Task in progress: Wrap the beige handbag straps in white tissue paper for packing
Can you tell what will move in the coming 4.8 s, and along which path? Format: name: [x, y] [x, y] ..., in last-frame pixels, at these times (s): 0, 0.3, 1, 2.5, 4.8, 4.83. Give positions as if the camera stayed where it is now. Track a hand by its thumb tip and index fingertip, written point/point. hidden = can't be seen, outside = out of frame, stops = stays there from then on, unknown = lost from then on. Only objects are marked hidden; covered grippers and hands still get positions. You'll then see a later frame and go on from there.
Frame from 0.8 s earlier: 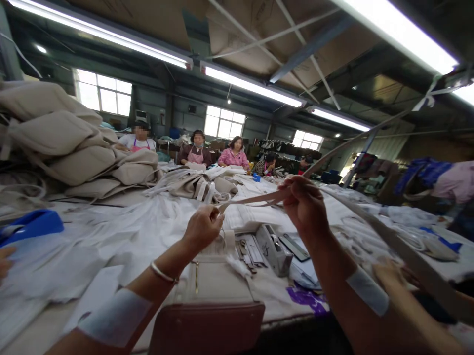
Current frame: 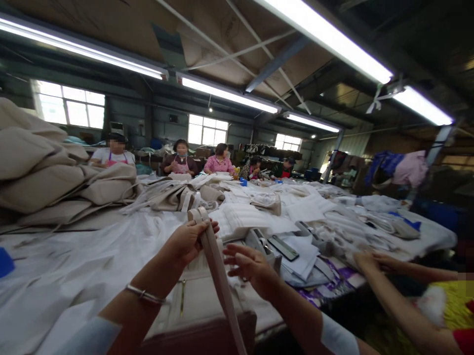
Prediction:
beige handbag straps: [213, 251] [210, 255] [219, 247] [218, 242] [220, 267] [220, 267]
left hand: [209, 224]/[212, 220] [213, 229]/[215, 226] [222, 276]/[224, 285] [219, 272]/[213, 282] [70, 283]/[49, 311] [90, 280]/[69, 307]
right hand: [235, 262]/[227, 254] [207, 284]/[205, 286] [221, 218]/[218, 215] [211, 231]/[210, 230] [211, 267]/[213, 263] [211, 267]/[213, 264]

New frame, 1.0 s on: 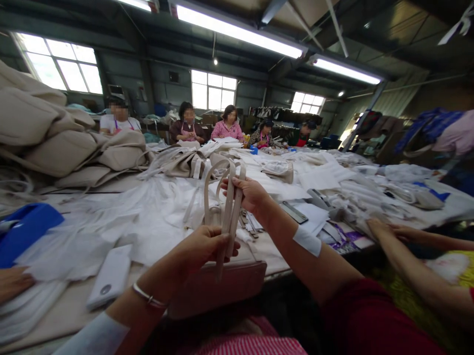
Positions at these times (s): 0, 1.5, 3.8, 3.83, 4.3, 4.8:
beige handbag straps: [231, 209] [230, 205] [233, 226] stops
left hand: [236, 234]/[238, 241] [232, 230]/[226, 238] [102, 234]/[91, 253] [118, 232]/[106, 251] [172, 220]/[162, 226] [160, 217]/[156, 218]
right hand: [232, 182]/[229, 179] [223, 193]/[221, 193] [224, 226]/[226, 223] stops

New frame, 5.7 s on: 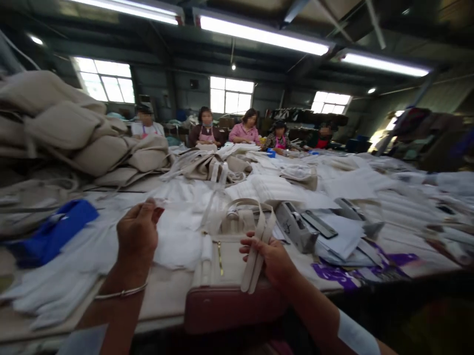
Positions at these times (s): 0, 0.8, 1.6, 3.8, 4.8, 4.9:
beige handbag straps: [259, 242] [256, 243] [254, 242] [255, 242] [235, 237] [237, 236]
white tissue paper strip: hidden hidden [177, 221] [138, 246] [192, 267] [192, 267]
left hand: [148, 199]/[149, 207] [174, 218]/[174, 211] [176, 228]/[185, 220] [133, 285]/[134, 269] [215, 261]/[203, 275] [215, 263]/[203, 277]
right hand: [249, 238]/[249, 235] [249, 238]/[248, 235] [246, 238]/[245, 236] [247, 240]/[246, 237] [221, 261]/[214, 260] [223, 259]/[217, 258]

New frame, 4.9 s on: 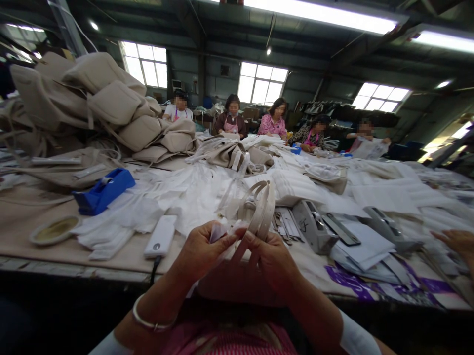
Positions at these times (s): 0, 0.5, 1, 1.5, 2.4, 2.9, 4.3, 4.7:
beige handbag straps: [261, 217] [263, 219] [263, 215] [281, 212] [279, 198] [275, 199] [255, 213] [263, 212]
white tissue paper strip: [217, 235] [210, 268] [221, 273] [208, 276] [212, 273] [214, 271] [219, 275] [252, 274]
left hand: [237, 235]/[225, 245] [238, 236]/[234, 238] [242, 236]/[232, 237] [235, 231]/[233, 233] [236, 233]/[234, 238] [237, 230]/[236, 238] [245, 240]/[240, 252] unknown
right hand: [246, 233]/[239, 233] [252, 234]/[244, 233] [249, 236]/[242, 234] [280, 211]/[271, 216] [274, 196]/[266, 200] [266, 201]/[258, 205] [257, 207]/[242, 213] [257, 212]/[252, 223]

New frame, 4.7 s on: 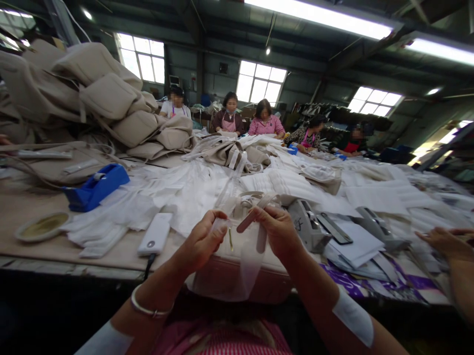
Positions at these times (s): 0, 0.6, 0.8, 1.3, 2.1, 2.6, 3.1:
beige handbag straps: [259, 210] [262, 211] [263, 210] [263, 208] [255, 213] [252, 224] [256, 220]
white tissue paper strip: [248, 271] [247, 273] [248, 274] [247, 274] [226, 276] [242, 278] [223, 273]
right hand: [254, 209]/[248, 221] [262, 204]/[256, 208] [263, 203]/[256, 207] [260, 207]/[253, 210] [240, 232]/[231, 225] [266, 208]/[244, 205] [249, 242]/[234, 217]

